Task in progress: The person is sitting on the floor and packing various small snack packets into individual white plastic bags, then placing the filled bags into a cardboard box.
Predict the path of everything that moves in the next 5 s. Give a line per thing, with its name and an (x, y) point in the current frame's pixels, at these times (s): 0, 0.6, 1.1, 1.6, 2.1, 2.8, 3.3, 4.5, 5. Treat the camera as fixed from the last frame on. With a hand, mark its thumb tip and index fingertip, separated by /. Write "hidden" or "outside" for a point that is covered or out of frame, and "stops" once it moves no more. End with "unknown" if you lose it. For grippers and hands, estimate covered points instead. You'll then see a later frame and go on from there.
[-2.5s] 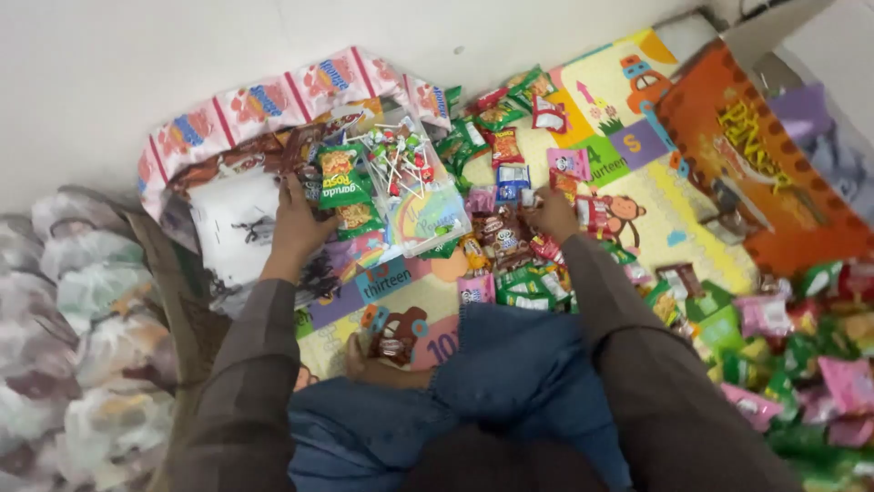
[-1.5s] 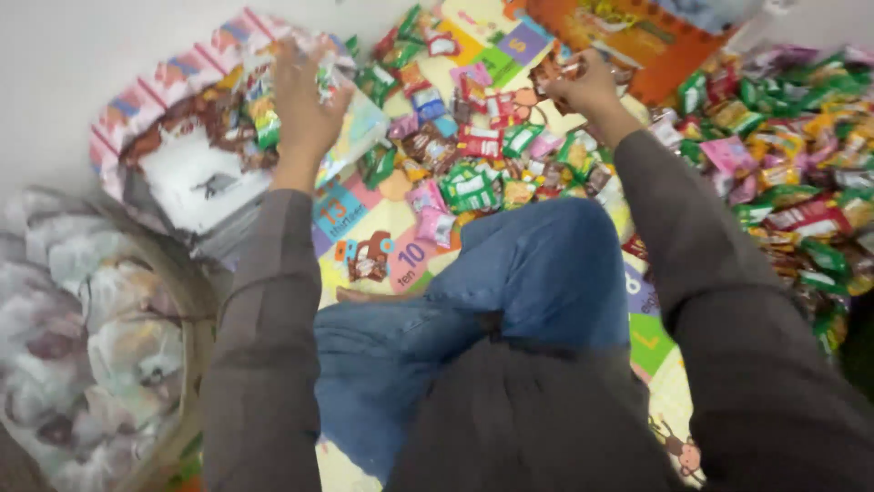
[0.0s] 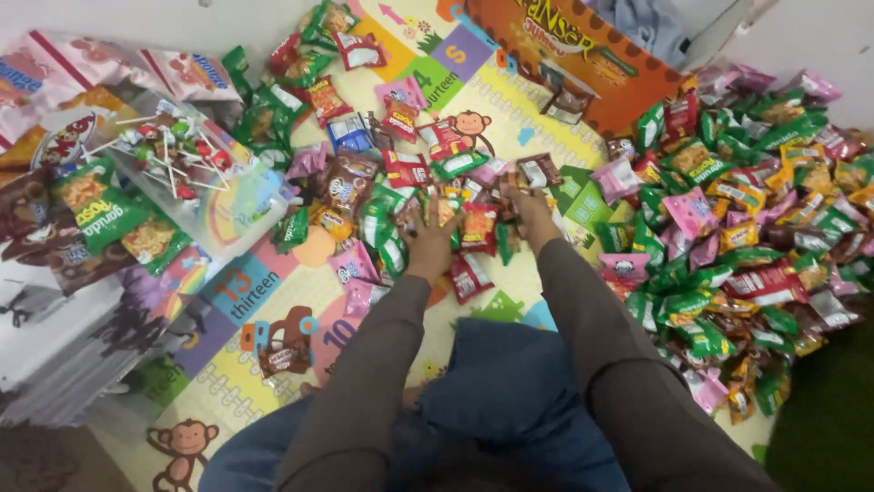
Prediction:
heap of assorted small snack packets: (417, 205) (353, 121) (364, 129) (358, 130) (354, 112) (350, 120) (351, 101) (269, 165) (269, 165)
small brown and white snack packet: (537, 171) (537, 171) (537, 171) (537, 171) (422, 185) hidden hidden hidden hidden
left hand: (449, 257)/(462, 213) (355, 156)/(358, 133) (411, 225)/(407, 164) (374, 276)/(414, 233) (369, 186)/(382, 182) (368, 250)/(376, 242) (371, 186)/(372, 187) (262, 245)/(252, 204) (297, 262)/(309, 237)
right hand: (498, 187)/(515, 186) (390, 113)/(397, 108) (500, 118)/(501, 123) (494, 177)/(504, 170) (407, 159)/(421, 148) (437, 203)/(453, 208) (399, 150)/(412, 158) (384, 198)/(373, 177) (294, 149)/(289, 131)

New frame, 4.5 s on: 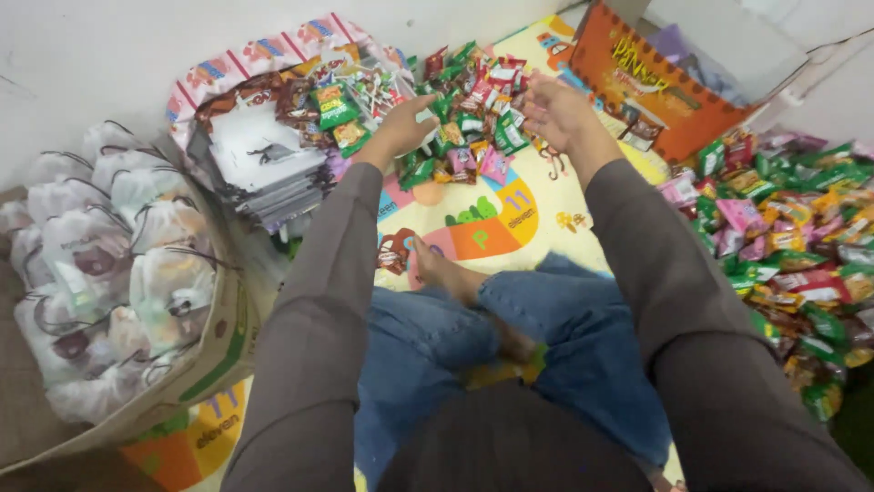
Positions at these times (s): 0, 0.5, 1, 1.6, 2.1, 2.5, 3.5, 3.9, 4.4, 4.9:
clear plastic tub of lollipops: (389, 98) (389, 98) (389, 98) (403, 71) (383, 65) (377, 55) (344, 47) stops
white drawstring bag with bear print: (259, 148) (259, 148) (259, 148) (259, 148) (259, 148) (259, 148) (259, 148) (235, 165) (256, 159) (266, 141)
left hand: (433, 122)/(433, 96) (437, 161)/(449, 148) (445, 132)/(446, 108) (437, 124)/(445, 114) (424, 126)/(438, 128) (420, 124)/(419, 111) (246, 156)/(245, 155) (268, 178)/(268, 165) (254, 163)/(240, 163) (224, 112)/(221, 114)
right hand: (537, 85)/(531, 74) (484, 51)/(480, 44) (544, 34)/(540, 24) (444, 100)/(438, 85) (396, 102)/(395, 95) (408, 89)/(396, 77) (336, 77)/(329, 60) (310, 116)/(302, 99) (332, 111)/(325, 96) (335, 116)/(327, 101)

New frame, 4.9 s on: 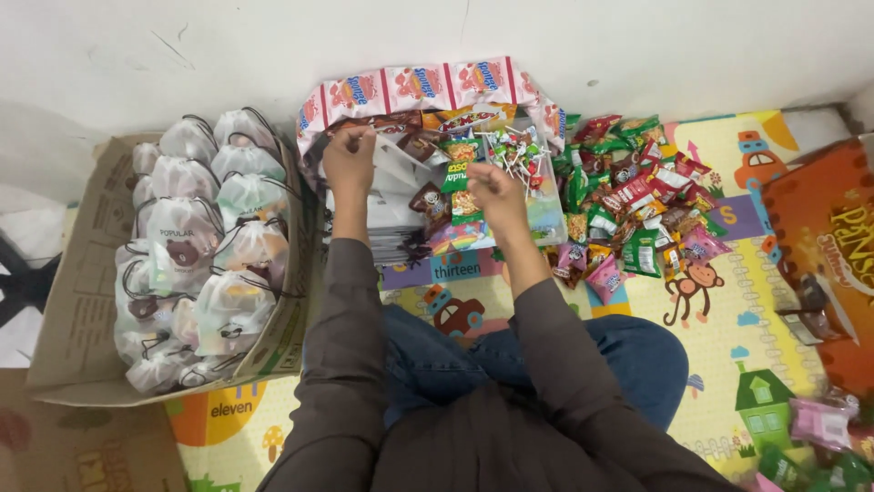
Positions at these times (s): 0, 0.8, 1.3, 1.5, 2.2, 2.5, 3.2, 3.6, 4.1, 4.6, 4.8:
white drawstring bag with bear print: (396, 171) (390, 160) (389, 149) (418, 147) (408, 133) (415, 139) (415, 170) (407, 149) (375, 125) (390, 150) (391, 151)
white drawstring bag with bear print: hidden hidden (380, 197) (354, 165) (325, 162) (332, 164) (337, 154) stops
green Garuda Rosta packet: (460, 164) (460, 164) (460, 164) (460, 164) (460, 164) (460, 164) (460, 164) (460, 164) (460, 164) (453, 146) (454, 141)
left hand: (371, 135)/(368, 134) (360, 144)/(349, 129) (339, 153)/(316, 128) (385, 168)/(341, 176) (369, 157)/(355, 135) (394, 178)/(365, 118) (384, 188)/(350, 172) (406, 184)/(392, 170) (369, 164)/(368, 151) (391, 167)/(394, 160) (391, 170)/(390, 161)
right hand: (469, 183)/(469, 165) (441, 164)/(445, 142) (433, 133)/(426, 121) (434, 136)/(420, 121) (440, 101)/(428, 88) (447, 88)/(444, 89) (425, 174)/(431, 180) (403, 179)/(402, 179) (459, 171)/(496, 164) (441, 174)/(483, 146) (444, 168)/(478, 152)

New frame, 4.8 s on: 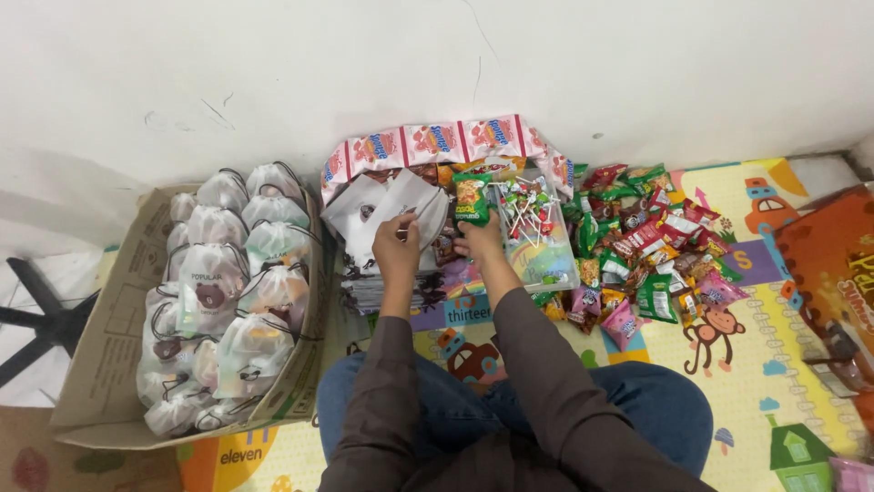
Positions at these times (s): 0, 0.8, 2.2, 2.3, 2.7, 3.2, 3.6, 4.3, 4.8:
white drawstring bag with bear print: (414, 209) (447, 206) (531, 204) (528, 202) (528, 198) (539, 191) (539, 195) (530, 203) (534, 192)
green Garuda Rosta packet: (471, 200) (489, 249) (550, 213) (564, 201) (562, 180) (585, 160) (580, 173) (564, 208) (575, 176)
red snack packet: hidden hidden hidden hidden (626, 229) (639, 225) (643, 208) stops
left hand: (412, 225)/(412, 217) (449, 224)/(448, 224) (540, 224)/(539, 222) (536, 225)/(536, 225) (541, 228)/(541, 222) (544, 224)/(547, 218) (538, 218)/(537, 216) (511, 201)/(513, 199) (526, 206)/(524, 206)
right hand: (460, 222)/(492, 208) (490, 252)/(498, 245) (536, 235)/(529, 223) (545, 246)/(536, 234) (624, 226)/(626, 219) (645, 237)/(658, 201) (657, 228)/(660, 212) (643, 231)/(656, 225) (652, 222)/(660, 220)

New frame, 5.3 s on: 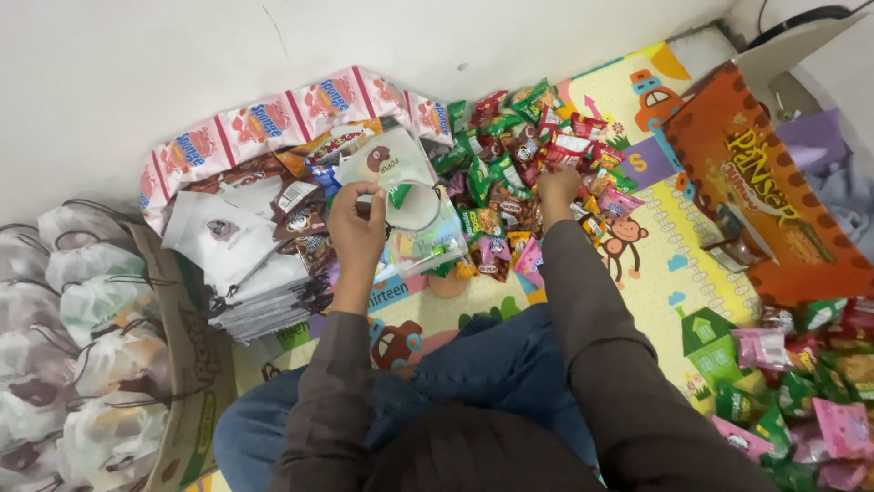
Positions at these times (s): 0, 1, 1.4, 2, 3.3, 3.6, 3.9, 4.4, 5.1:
white drawstring bag with bear print: (392, 175) (323, 216) (329, 235) (334, 234) (333, 239) (327, 240) (324, 244) (328, 248) (335, 248)
green Garuda Rosta packet: (386, 174) (312, 207) (315, 224) (323, 226) (323, 224) (308, 226) (307, 228) (322, 234) (318, 229)
dark brown snack packet: hidden (530, 142) (451, 171) (385, 264) (338, 259) (331, 262) (329, 268) (334, 265) (315, 266)
left hand: (376, 192)/(377, 191) (332, 229)/(329, 225) (350, 275)/(331, 246) (342, 268)/(342, 255) (290, 244)/(319, 253) (293, 246)/(321, 243) (266, 250)/(310, 239) (277, 257)/(303, 239) (360, 281)/(321, 256)
right hand: (547, 175)/(547, 166) (546, 138)/(548, 137) (469, 170)/(475, 179) (390, 272)/(399, 260) (351, 268)/(358, 259) (351, 271)/(350, 259) (344, 283)/(346, 264) (344, 282)/(346, 271) (324, 282)/(336, 264)

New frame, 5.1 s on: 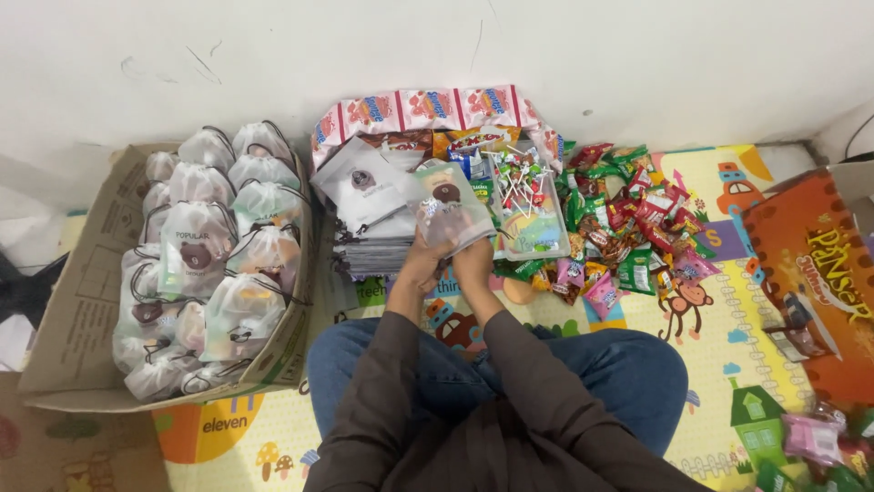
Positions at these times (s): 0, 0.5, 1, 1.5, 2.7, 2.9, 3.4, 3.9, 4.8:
white drawstring bag with bear print: (451, 205) (440, 209) (422, 209) (416, 204) (402, 202) (398, 200) (413, 197) (426, 194) (434, 196)
green Garuda Rosta packet: (442, 184) (432, 187) (417, 189) (408, 185) (400, 182) (393, 180) (407, 173) (421, 174) (424, 177)
dark brown snack packet: (436, 212) (427, 215) (404, 209) (395, 201) (385, 195) (381, 195) (392, 193) (408, 188) (410, 192)
small brown and orange snack packet: hidden hidden hidden hidden (601, 230) (601, 230) (596, 235) (592, 240) (492, 232)
left hand: (459, 242)/(425, 213) (404, 206)/(418, 212) (406, 211)/(405, 211) (392, 205)/(394, 205) (392, 190)/(388, 198) (389, 193)/(371, 204) (402, 195)/(388, 200) (410, 193)/(401, 194) (413, 185)/(402, 196)
right hand: (441, 227)/(451, 218) (440, 222)/(449, 214) (431, 241)/(433, 238) (510, 194)/(508, 191) (510, 217)/(506, 205) (514, 216)/(511, 205) (584, 215)/(583, 209) (589, 246)/(583, 240) (496, 236)/(501, 230)

